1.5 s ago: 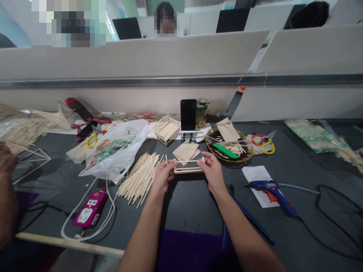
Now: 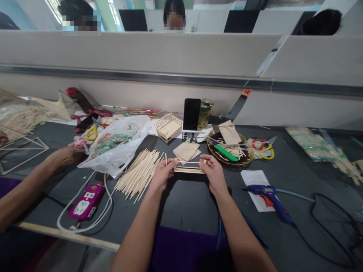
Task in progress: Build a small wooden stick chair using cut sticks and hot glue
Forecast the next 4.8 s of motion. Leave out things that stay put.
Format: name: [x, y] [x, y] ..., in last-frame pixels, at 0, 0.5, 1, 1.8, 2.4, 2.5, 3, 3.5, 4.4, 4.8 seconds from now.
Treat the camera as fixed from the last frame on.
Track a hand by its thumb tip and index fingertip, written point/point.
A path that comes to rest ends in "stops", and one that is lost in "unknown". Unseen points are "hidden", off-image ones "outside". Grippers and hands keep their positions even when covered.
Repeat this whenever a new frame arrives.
wooden stick chair frame: [189, 170] [188, 178] [191, 172] [193, 174] stops
cut wooden stick: [189, 162] [189, 170] [195, 168] [203, 170] stops
cut wooden stick: [166, 159] [172, 157] [177, 155] [188, 152] stops
left hand: [180, 160]/[177, 165] [192, 157]/[189, 158] [188, 154]/[189, 155] [195, 154]/[198, 155] [197, 154]/[199, 156] [197, 155]/[199, 156] [197, 154]/[199, 157] [196, 152]/[198, 158] stops
right hand: [199, 162]/[201, 158] [187, 175]/[186, 174] [190, 173]/[194, 179] [200, 170]/[202, 172] [199, 169]/[201, 171] stops

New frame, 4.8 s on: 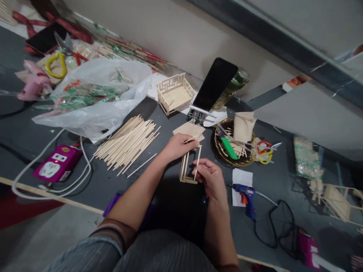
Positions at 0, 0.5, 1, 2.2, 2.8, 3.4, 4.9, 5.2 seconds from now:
cut wooden stick: [197, 164] [197, 164] [197, 164] [196, 164] [197, 165] [204, 164] [205, 143] [219, 160]
cut wooden stick: [190, 140] [190, 140] [190, 140] [190, 140] [191, 140] [169, 142] hidden [184, 163]
left hand: [199, 143]/[196, 148] [198, 143]/[198, 147] [199, 143]/[197, 148] [199, 143]/[198, 148] [200, 143]/[199, 148] [173, 145]/[173, 147] [175, 162]/[178, 150] [190, 166]/[188, 155]
right hand: [196, 165]/[194, 163] [196, 165]/[194, 164] [196, 165]/[194, 163] [195, 165]/[193, 164] [195, 165]/[194, 164] [202, 166]/[201, 164] [201, 142]/[202, 144] [218, 160]/[216, 161]

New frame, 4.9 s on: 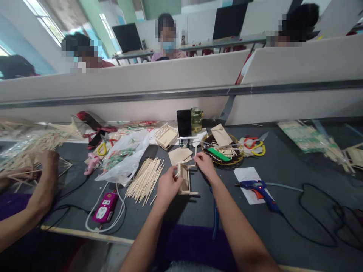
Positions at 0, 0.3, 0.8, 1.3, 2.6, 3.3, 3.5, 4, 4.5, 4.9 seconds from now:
cut wooden stick: [196, 156] [207, 163] [207, 171] [211, 179] [183, 180] [183, 178] [183, 176] [190, 173] [188, 171] [186, 163]
cut wooden stick: hidden [186, 176] [181, 179] [177, 182] hidden hidden hidden hidden hidden hidden
blue hot glue gun: [257, 189] [257, 189] [257, 189] [257, 189] [254, 183] [267, 179] [275, 181] [233, 165] [220, 164] [224, 172]
left hand: [178, 176]/[179, 168] [190, 176]/[188, 169] [181, 173]/[185, 173] [175, 182]/[176, 183] [184, 172]/[183, 172] [184, 170]/[184, 170] [186, 167]/[186, 169] [194, 164]/[194, 168] [192, 162]/[192, 168] [185, 162]/[189, 161]
right hand: [192, 156]/[194, 158] [205, 163]/[207, 165] [205, 173]/[207, 175] [208, 181]/[210, 178] [260, 188]/[260, 188] [272, 186]/[266, 188] [274, 185]/[276, 185] [227, 171]/[225, 170] [217, 172]/[212, 172] [219, 179]/[213, 181]

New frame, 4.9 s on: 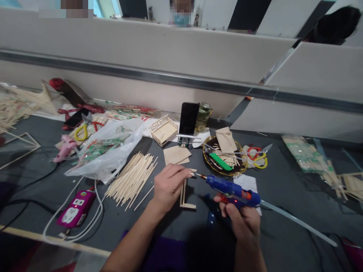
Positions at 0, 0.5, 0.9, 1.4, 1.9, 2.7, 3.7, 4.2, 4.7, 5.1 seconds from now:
cut wooden stick: [189, 175] [189, 178] [190, 180] [192, 182] [190, 185] [198, 197] [186, 176] stops
blue hot glue gun: [234, 193] [236, 199] [236, 201] [238, 201] [239, 202] [236, 199] [232, 212] stops
left hand: [187, 174]/[193, 173] [187, 178]/[193, 177] [188, 180]/[194, 180] [191, 183]/[196, 183] [197, 185]/[194, 187] [204, 188]/[198, 191] [183, 160]/[181, 165] stops
right hand: [225, 200]/[215, 198] [227, 206]/[221, 210] [228, 209]/[223, 212] [229, 211]/[223, 213] [231, 211]/[224, 212] [228, 208]/[219, 209] [223, 218]/[216, 217] [224, 219]/[217, 213] [224, 221]/[219, 221] [222, 219]/[217, 222]

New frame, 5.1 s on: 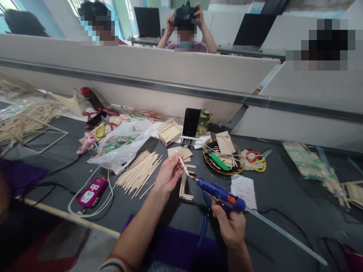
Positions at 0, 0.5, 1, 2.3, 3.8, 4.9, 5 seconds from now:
cut wooden stick: [184, 165] [183, 164] [183, 163] [193, 181] stops
blue hot glue gun: [222, 197] [222, 197] [223, 195] [255, 196] stops
left hand: [183, 153]/[182, 157] [184, 154]/[183, 159] [186, 154]/[184, 158] [197, 167]/[192, 177] [189, 167]/[192, 165] stops
right hand: [214, 204]/[211, 209] [214, 204]/[210, 208] [218, 202]/[212, 204] [195, 174]/[196, 180] [193, 178]/[196, 183] stops

